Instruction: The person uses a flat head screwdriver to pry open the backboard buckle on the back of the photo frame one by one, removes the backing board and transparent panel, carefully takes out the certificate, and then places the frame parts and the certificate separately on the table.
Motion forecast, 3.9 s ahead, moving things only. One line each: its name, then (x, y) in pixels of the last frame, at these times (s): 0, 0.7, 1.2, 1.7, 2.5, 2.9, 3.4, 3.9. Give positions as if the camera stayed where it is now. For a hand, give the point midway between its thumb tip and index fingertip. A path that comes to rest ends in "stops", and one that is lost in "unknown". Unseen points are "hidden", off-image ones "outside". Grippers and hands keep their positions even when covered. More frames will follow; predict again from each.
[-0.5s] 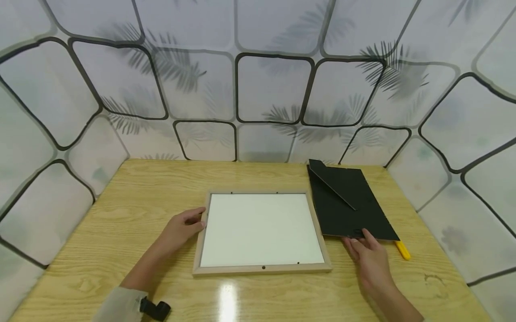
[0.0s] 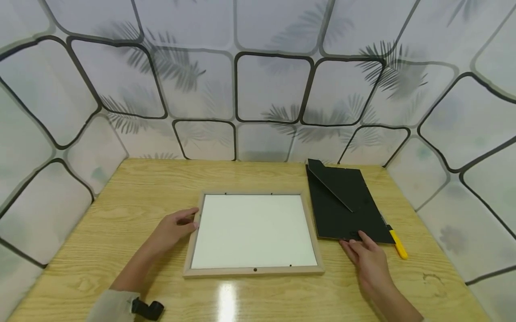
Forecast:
wooden photo frame: (254, 232) (257, 235) (260, 239) stops
paper certificate: (254, 230) (254, 230) (254, 230) (254, 230) (254, 230) (253, 242) stops
left hand: (199, 215) (200, 218) (203, 222) stops
right hand: (356, 236) (356, 237) (340, 231) (306, 232) (248, 247) (246, 250) (249, 247) (248, 251)

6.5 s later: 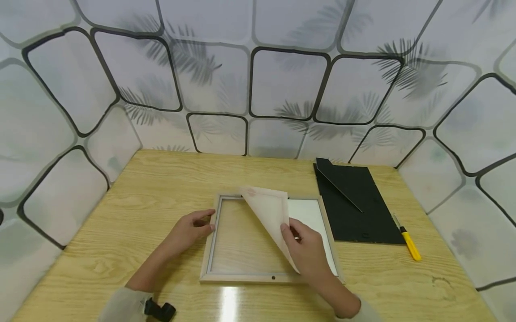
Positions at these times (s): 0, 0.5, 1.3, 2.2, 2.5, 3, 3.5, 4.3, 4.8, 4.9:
paper certificate: (276, 220) (298, 209) (333, 204) (374, 194) (363, 174) (336, 150) (285, 167) (279, 181) (273, 178) (272, 178)
right hand: (280, 226) (321, 206) (365, 217) (413, 209) (393, 182) (362, 147) (323, 174) (314, 187) (302, 187) (300, 187)

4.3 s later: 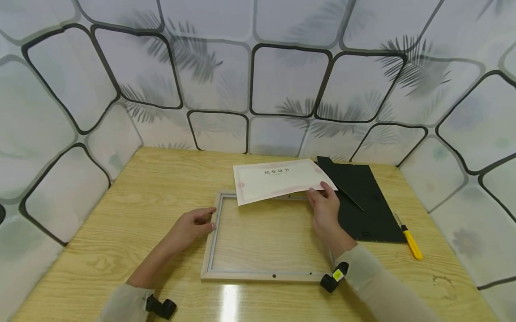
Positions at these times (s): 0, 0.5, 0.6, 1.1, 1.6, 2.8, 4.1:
wooden photo frame: (272, 235) (273, 238) (273, 238) (273, 241) (274, 245) stops
right hand: (315, 186) (303, 186) (301, 186) (296, 186) (296, 190) (312, 197) (284, 286)

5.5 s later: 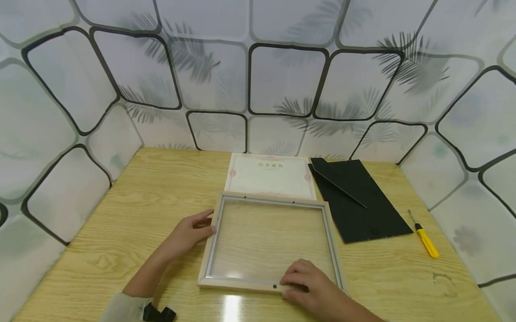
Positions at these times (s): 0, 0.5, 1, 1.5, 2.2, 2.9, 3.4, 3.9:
right hand: (281, 290) (279, 287) (279, 281) (267, 272) (259, 270) (246, 268) (233, 266) (227, 268)

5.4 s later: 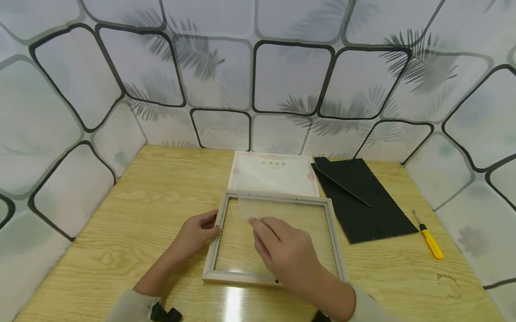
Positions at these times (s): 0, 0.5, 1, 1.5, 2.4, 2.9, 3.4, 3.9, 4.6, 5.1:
transparent plastic panel: (282, 220) (308, 203) (348, 206) (389, 202) (390, 223) (386, 230) (379, 235) (377, 236) (377, 233) (375, 224)
right hand: (253, 224) (303, 198) (374, 185) (465, 188) (481, 222) (463, 236) (448, 242) (439, 250) (446, 246) (457, 237)

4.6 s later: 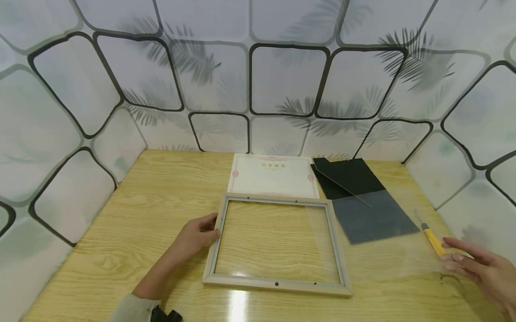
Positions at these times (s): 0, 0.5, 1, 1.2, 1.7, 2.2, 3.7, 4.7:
transparent plastic panel: (377, 233) (375, 224) (344, 206) (321, 195) (291, 182) (260, 178) (186, 175) hidden
right hand: (447, 245) (457, 236) (413, 222) (395, 213) (349, 186) (308, 173) (222, 179) unknown

